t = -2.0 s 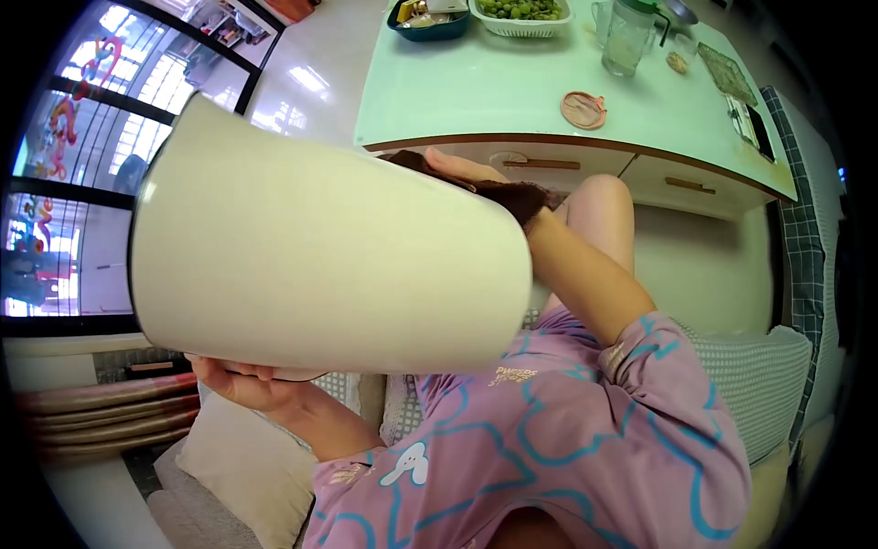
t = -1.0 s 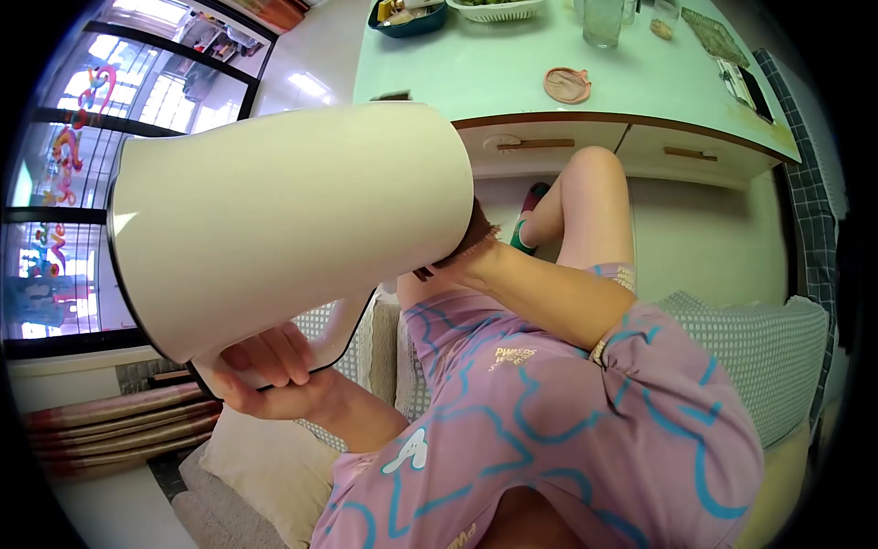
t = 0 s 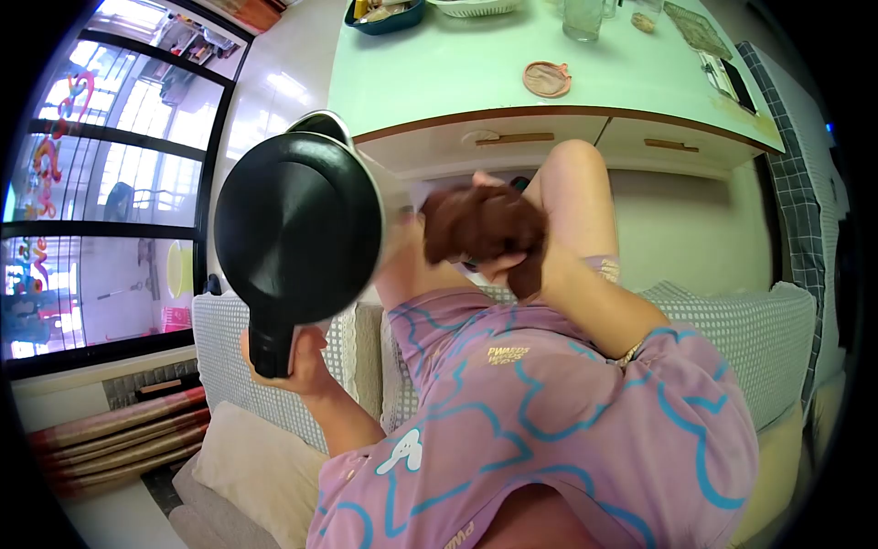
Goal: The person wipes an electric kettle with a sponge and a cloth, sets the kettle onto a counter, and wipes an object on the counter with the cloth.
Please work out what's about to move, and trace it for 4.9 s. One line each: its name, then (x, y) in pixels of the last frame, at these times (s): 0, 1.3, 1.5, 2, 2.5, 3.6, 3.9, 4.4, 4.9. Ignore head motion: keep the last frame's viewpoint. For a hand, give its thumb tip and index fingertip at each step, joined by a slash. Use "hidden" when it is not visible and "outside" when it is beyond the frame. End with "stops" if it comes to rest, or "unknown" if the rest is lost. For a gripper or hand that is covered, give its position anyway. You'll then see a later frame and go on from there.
white electric kettle with black lid: (313, 224) (362, 97) (364, 101) (354, 76) (344, 58) (360, 60) (326, 31) (188, 91) (167, 68)
dark brown cloth: (486, 231) (387, 198) (375, 195) (516, 140) (555, 204) (443, 49) (380, 104) (270, 5) (300, 45)
left hand: (289, 325)/(292, 324) (324, 63)/(329, 72) (325, 62)/(330, 70) (332, 63)/(331, 76) (329, 61)/(324, 72) (351, 95)/(344, 101) (306, 65)/(302, 72) (171, 128)/(174, 126) (160, 87)/(159, 85)
right hand: (473, 217)/(465, 221) (384, 193)/(381, 196) (385, 215)/(380, 215) (541, 158)/(521, 152) (565, 181)/(543, 174) (429, 72)/(433, 54) (373, 74)/(396, 92) (259, 3)/(281, 11) (299, 32)/(313, 48)

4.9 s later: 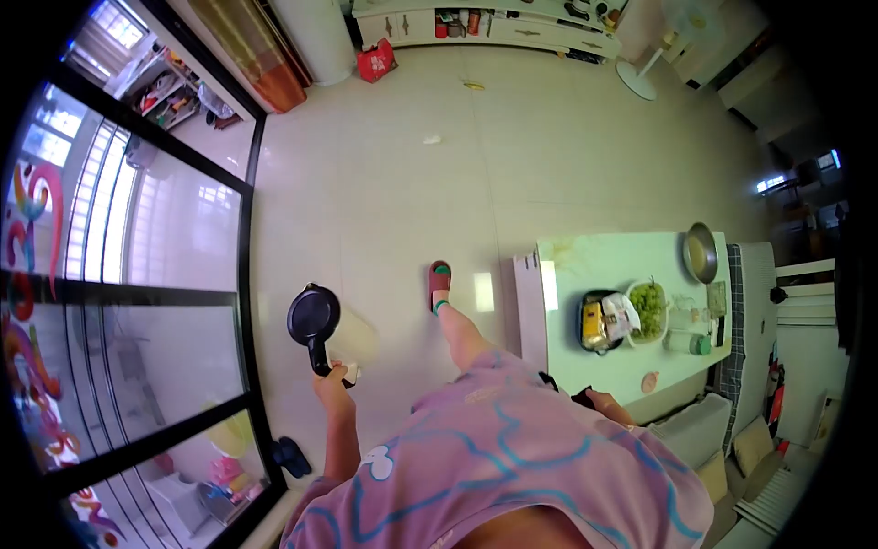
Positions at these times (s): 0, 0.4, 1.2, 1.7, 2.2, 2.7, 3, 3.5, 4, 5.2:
white electric kettle with black lid: (332, 325) (268, 184) outside outside outside stops
dark brown cloth: (583, 399) (508, 198) (468, 35) outside outside outside outside outside outside outside
left hand: (342, 369)/(332, 360) (273, 223)/(264, 215) (341, 5)/(339, 3) outside outside outside (388, 10)/(389, 14) outside outside outside
right hand: (585, 388)/(582, 394) (506, 182)/(511, 193) (475, 96)/(484, 112) outside outside outside outside outside outside outside

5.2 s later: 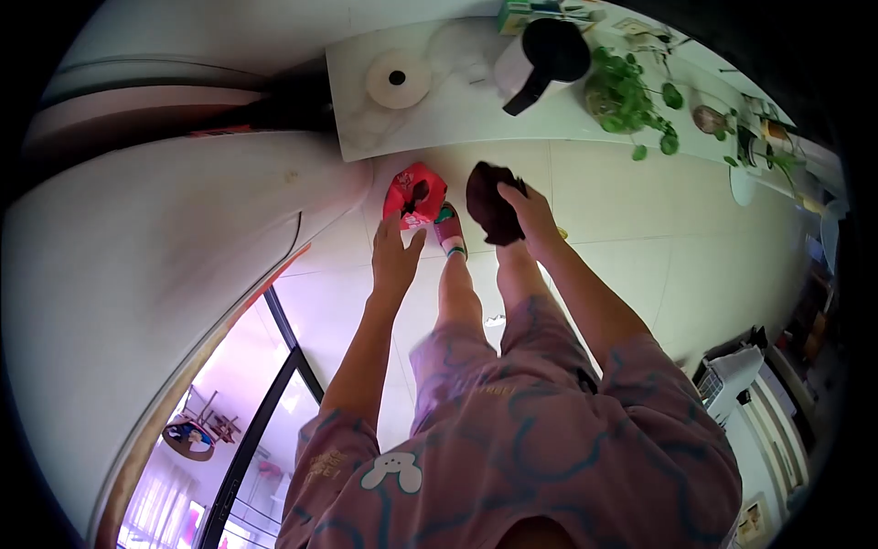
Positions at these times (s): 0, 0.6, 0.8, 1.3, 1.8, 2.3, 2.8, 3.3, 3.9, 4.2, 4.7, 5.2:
dark brown cloth: (492, 202) (449, 102) (456, 106) (426, 90) (420, 81) (428, 90) (424, 84) (415, 72) (396, 67) (381, 72) (392, 66) (384, 72)
left hand: (420, 229)/(400, 212) (410, 88)/(387, 74) (409, 100)/(386, 85) (405, 107)/(364, 85) (406, 104)/(365, 85) (407, 103)/(365, 85) (407, 102)/(362, 85) (417, 103)/(379, 93) stops
right hand: (503, 183)/(499, 180) (443, 126)/(437, 112) (451, 129)/(444, 115) (430, 109)/(421, 91) (426, 94)/(411, 81) (430, 96)/(415, 88) (429, 91)/(412, 81) (410, 71)/(402, 62) (383, 67)/(378, 68) (369, 75)/(368, 75) (381, 71)/(379, 68) (373, 77)/(370, 77)

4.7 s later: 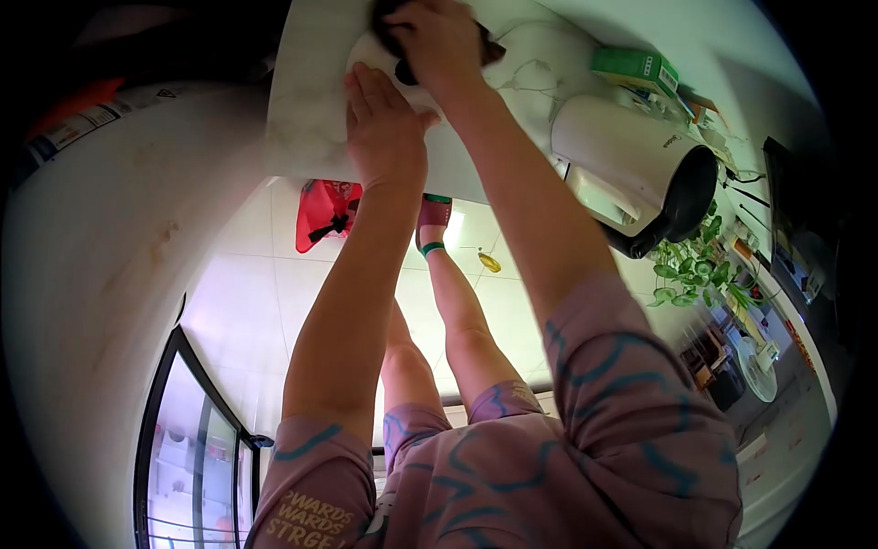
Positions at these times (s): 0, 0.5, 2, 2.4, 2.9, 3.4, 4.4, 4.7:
dark brown cloth: (423, 33) (403, 37) (426, 42) (465, 80) (388, 215) (322, 118) (349, 68) (372, 115)
left hand: (428, 111)/(374, 71) (431, 114)/(376, 71) (407, 121)/(378, 71) (401, 119)/(378, 76) (325, 175)/(338, 141) (304, 111)/(298, 86) (383, 14)/outside (393, 113)/(376, 77)
right hand: (398, 33)/(396, 26) (377, 38)/(371, 34) (387, 34)/(380, 35) (432, 88)/(437, 68) (398, 217)/(389, 194) (438, 46)/(439, 12) stops

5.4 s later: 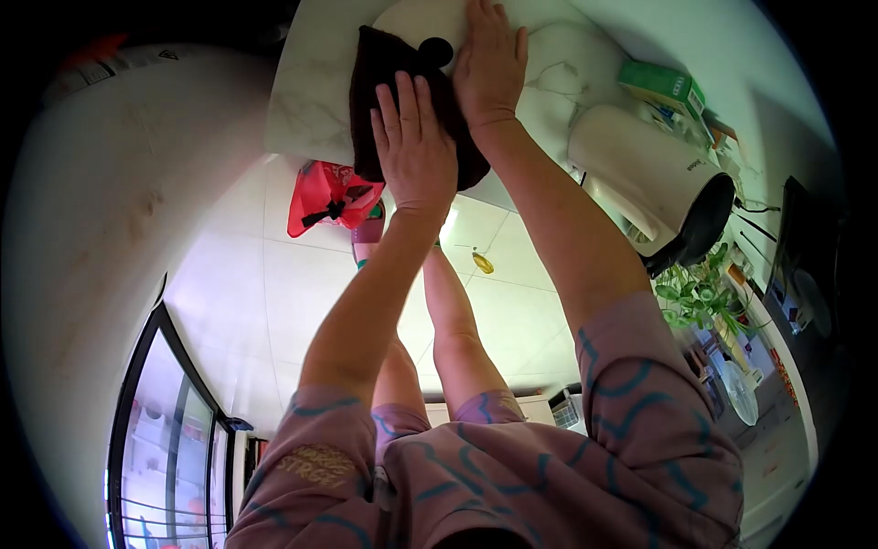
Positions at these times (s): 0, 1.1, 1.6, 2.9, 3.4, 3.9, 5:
dark brown cloth: (407, 106) (388, 109) (371, 73) (478, 12) (446, 14) (480, 74) (483, 117)
left hand: (432, 120)/(417, 75) (389, 71)/(361, 61) (397, 26)/(375, 14) (441, 104)/(395, 62) (443, 107)/(420, 60) (438, 106)/(423, 62) (381, 78)/(406, 11)
right hand: (468, 40)/(477, 3) (468, 39)/(477, 2) (469, 41)/(478, 2) (459, 41)/(468, 14) (417, 16)/outside (473, 52)/(512, 58) (456, 151)/(483, 117)

